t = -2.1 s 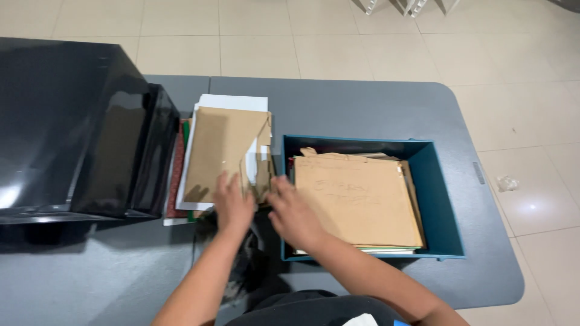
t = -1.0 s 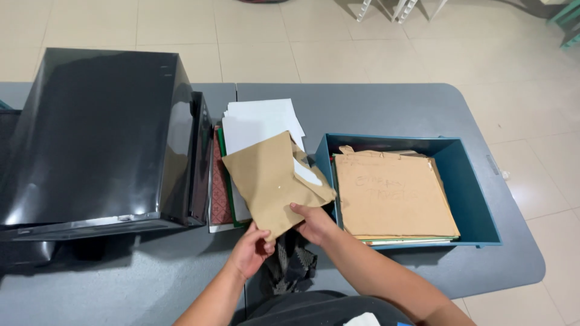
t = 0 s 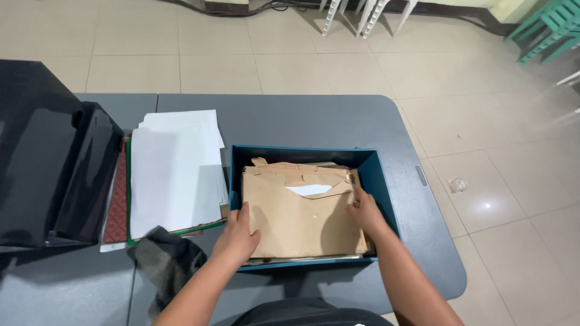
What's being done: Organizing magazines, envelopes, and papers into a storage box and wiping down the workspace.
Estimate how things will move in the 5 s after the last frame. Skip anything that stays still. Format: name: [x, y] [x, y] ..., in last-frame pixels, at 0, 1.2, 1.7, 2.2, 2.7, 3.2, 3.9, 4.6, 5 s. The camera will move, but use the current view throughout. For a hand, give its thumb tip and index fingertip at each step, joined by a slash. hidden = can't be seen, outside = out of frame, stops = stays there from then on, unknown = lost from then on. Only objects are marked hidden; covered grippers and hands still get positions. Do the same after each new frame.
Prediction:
stack of white papers: [177, 172] [183, 173] [193, 164] [188, 166] [187, 166] [188, 166] [190, 164] [186, 163] [181, 198]
left hand: [258, 232]/[244, 202] [142, 224]/[129, 214] [157, 204]/[152, 188] [144, 184]/[129, 174] [153, 180]/[140, 175] [151, 177]/[138, 176] [153, 171]/[142, 171] [125, 194]/[128, 183] [87, 240]/[94, 219]
right hand: [346, 206]/[356, 184] [162, 272]/[163, 240] [182, 208]/[194, 189] [191, 210]/[194, 188] [186, 209]/[183, 187] [188, 210]/[185, 188] [184, 211]/[183, 187] [185, 178]/[208, 160] [183, 185]/[186, 176]

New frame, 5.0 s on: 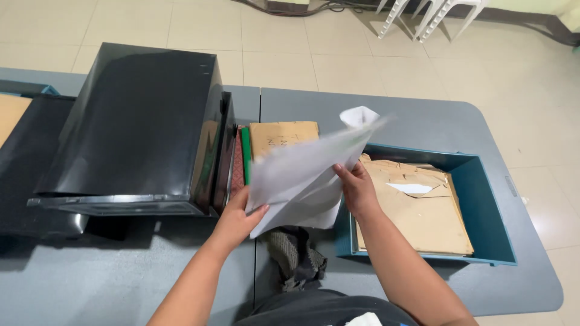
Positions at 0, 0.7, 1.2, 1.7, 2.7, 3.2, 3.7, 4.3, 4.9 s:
stack of white papers: [304, 181] [292, 212] [295, 205] [300, 207] [429, 193] [430, 198] [434, 194] [435, 199] [423, 199]
left hand: [265, 207]/[266, 190] [262, 208]/[262, 197] [262, 196]/[262, 187] [277, 181]/[270, 166] [428, 250]/[427, 215] [410, 209]/[403, 201] [454, 249]/[453, 206] [430, 210]/[432, 204] [421, 218]/[419, 190]
right hand: [337, 167]/[335, 159] [334, 196]/[335, 185] [349, 201]/[351, 176] [346, 222]/[337, 202] [474, 202]/[462, 196] [466, 229]/[444, 237] [459, 218]/[438, 226] [491, 206]/[481, 210] [469, 193]/[463, 179]

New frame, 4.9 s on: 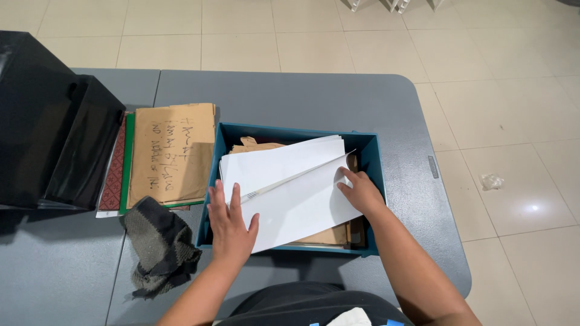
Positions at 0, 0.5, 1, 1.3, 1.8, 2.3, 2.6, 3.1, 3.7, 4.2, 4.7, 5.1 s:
brown envelope with marker writing: [171, 155] [171, 155] [171, 155] [171, 155] [171, 155] [173, 153] [192, 155] [167, 158] [160, 179] [177, 167] [286, 186] [290, 183]
left hand: [257, 215]/[234, 185] [243, 185]/[223, 160] [266, 217]/[254, 192] [263, 223]/[250, 202] [226, 214]/[215, 188] [144, 189]/[142, 183] [152, 184]/[152, 180] [145, 188]/[151, 188] [121, 213]/[122, 207] [91, 183]/[101, 170] [227, 207]/[232, 199] [245, 210]/[232, 200]
right hand: [340, 185]/[341, 169] [342, 207]/[352, 189] [342, 207]/[347, 189] [335, 208]/[343, 188] [266, 213]/[278, 178] [153, 202]/[166, 178] [148, 243]/[157, 213] [157, 211]/[169, 203] [165, 197]/[167, 196] [223, 205]/[222, 196] [340, 196]/[340, 187] [335, 191]/[347, 166]

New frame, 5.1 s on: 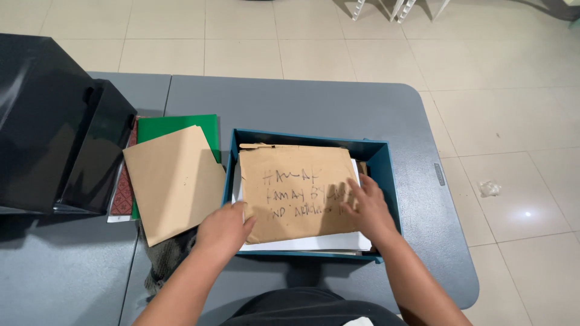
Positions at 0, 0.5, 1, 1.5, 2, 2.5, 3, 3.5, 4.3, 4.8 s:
brown envelope with marker writing: [297, 194] [295, 196] [275, 153] stops
plain tan folder: [175, 184] [175, 184] [175, 184] [187, 186] [170, 173] [193, 187] [297, 191] [297, 201] stops
green envelope: [177, 125] [177, 125] [177, 125] [177, 125] [177, 125] [177, 125] [177, 125] [177, 125] [177, 125] [192, 166]
left hand: [254, 221]/[241, 211] [279, 217]/[269, 193] [224, 210]/[217, 186] [163, 237]/[158, 240] [150, 242]/[153, 246] [75, 197]/[108, 192] [236, 208]/[232, 181] [279, 219]/[268, 189] [222, 212]/[212, 187] [151, 207]/[149, 201]
right hand: [342, 202]/[353, 178] [330, 221]/[334, 195] [253, 230]/[250, 206] [174, 245]/[175, 244] [178, 201]/[174, 206] [221, 210]/[221, 199] [345, 212]/[359, 196] [316, 236]/[328, 193] [251, 218]/[268, 181] [156, 269]/[171, 233]

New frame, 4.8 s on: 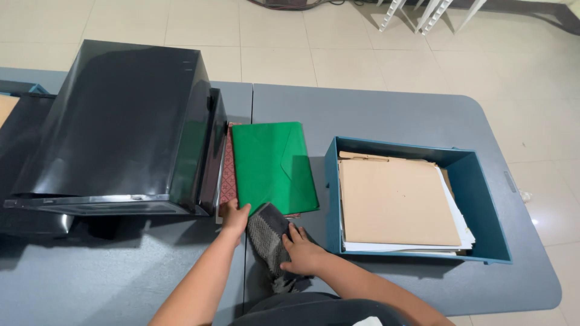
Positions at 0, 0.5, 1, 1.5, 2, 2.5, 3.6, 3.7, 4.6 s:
green envelope: [274, 168] [275, 170] [283, 177] [402, 198] [421, 204] [441, 205] [383, 212] stops
red patterned envelope: [227, 172] [227, 172] [227, 172] [227, 172] [227, 172] [227, 172] [256, 168] [260, 168] [350, 160]
black and white printed sheet: [220, 220] [220, 220] [220, 220] [220, 220] [220, 220] [220, 220] [237, 216] [218, 185] [248, 171]
left hand: [248, 206]/[242, 201] [270, 197]/[275, 197] [261, 245]/[274, 228] [344, 193]/[338, 180] [374, 206]/[352, 186] [371, 200]/[350, 176] [234, 208]/[228, 207] [234, 206]/[231, 206] [266, 178]/[251, 160]
right hand: [282, 264]/[285, 231] [293, 214]/[287, 209] [317, 213]/[304, 209] [449, 201]/[442, 190] [447, 211]/[451, 196] [441, 197]/[448, 177] [276, 230]/[285, 209] [274, 232]/[284, 208] [420, 176]/[419, 161]

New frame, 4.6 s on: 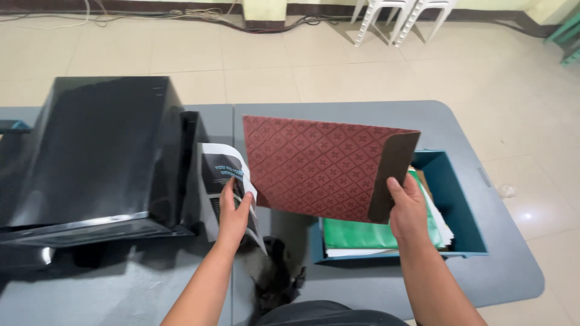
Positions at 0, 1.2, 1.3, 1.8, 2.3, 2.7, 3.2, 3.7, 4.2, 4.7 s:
red patterned envelope: [326, 170] [522, 143] [542, 132] [448, 174] [458, 187] [451, 183] [497, 171] [526, 159] stops
black and white printed sheet: [228, 188] [497, 165] [521, 161] [553, 180] stops
teal storage box: [397, 208] [397, 208] [397, 208] [397, 208] [397, 208] [397, 208] [397, 208] [405, 197] [397, 175] [408, 153]
left hand: [248, 194]/[233, 178] [400, 224]/[410, 203] [422, 227]/[418, 204] [350, 192]/[354, 206] [371, 199]/[367, 189] [366, 210]/[359, 195] [372, 211]/[364, 195] [375, 211]/[368, 195] [367, 189]/[361, 173] [384, 204]/[383, 185]
right hand: [391, 180]/[388, 166] [567, 155]/[572, 140] outside [475, 181]/[468, 172] [441, 193]/[434, 183] [423, 201]/[436, 178] [421, 239]/[417, 207] [426, 245]/[415, 216] [417, 222]/[408, 194] [418, 199]/[411, 173]

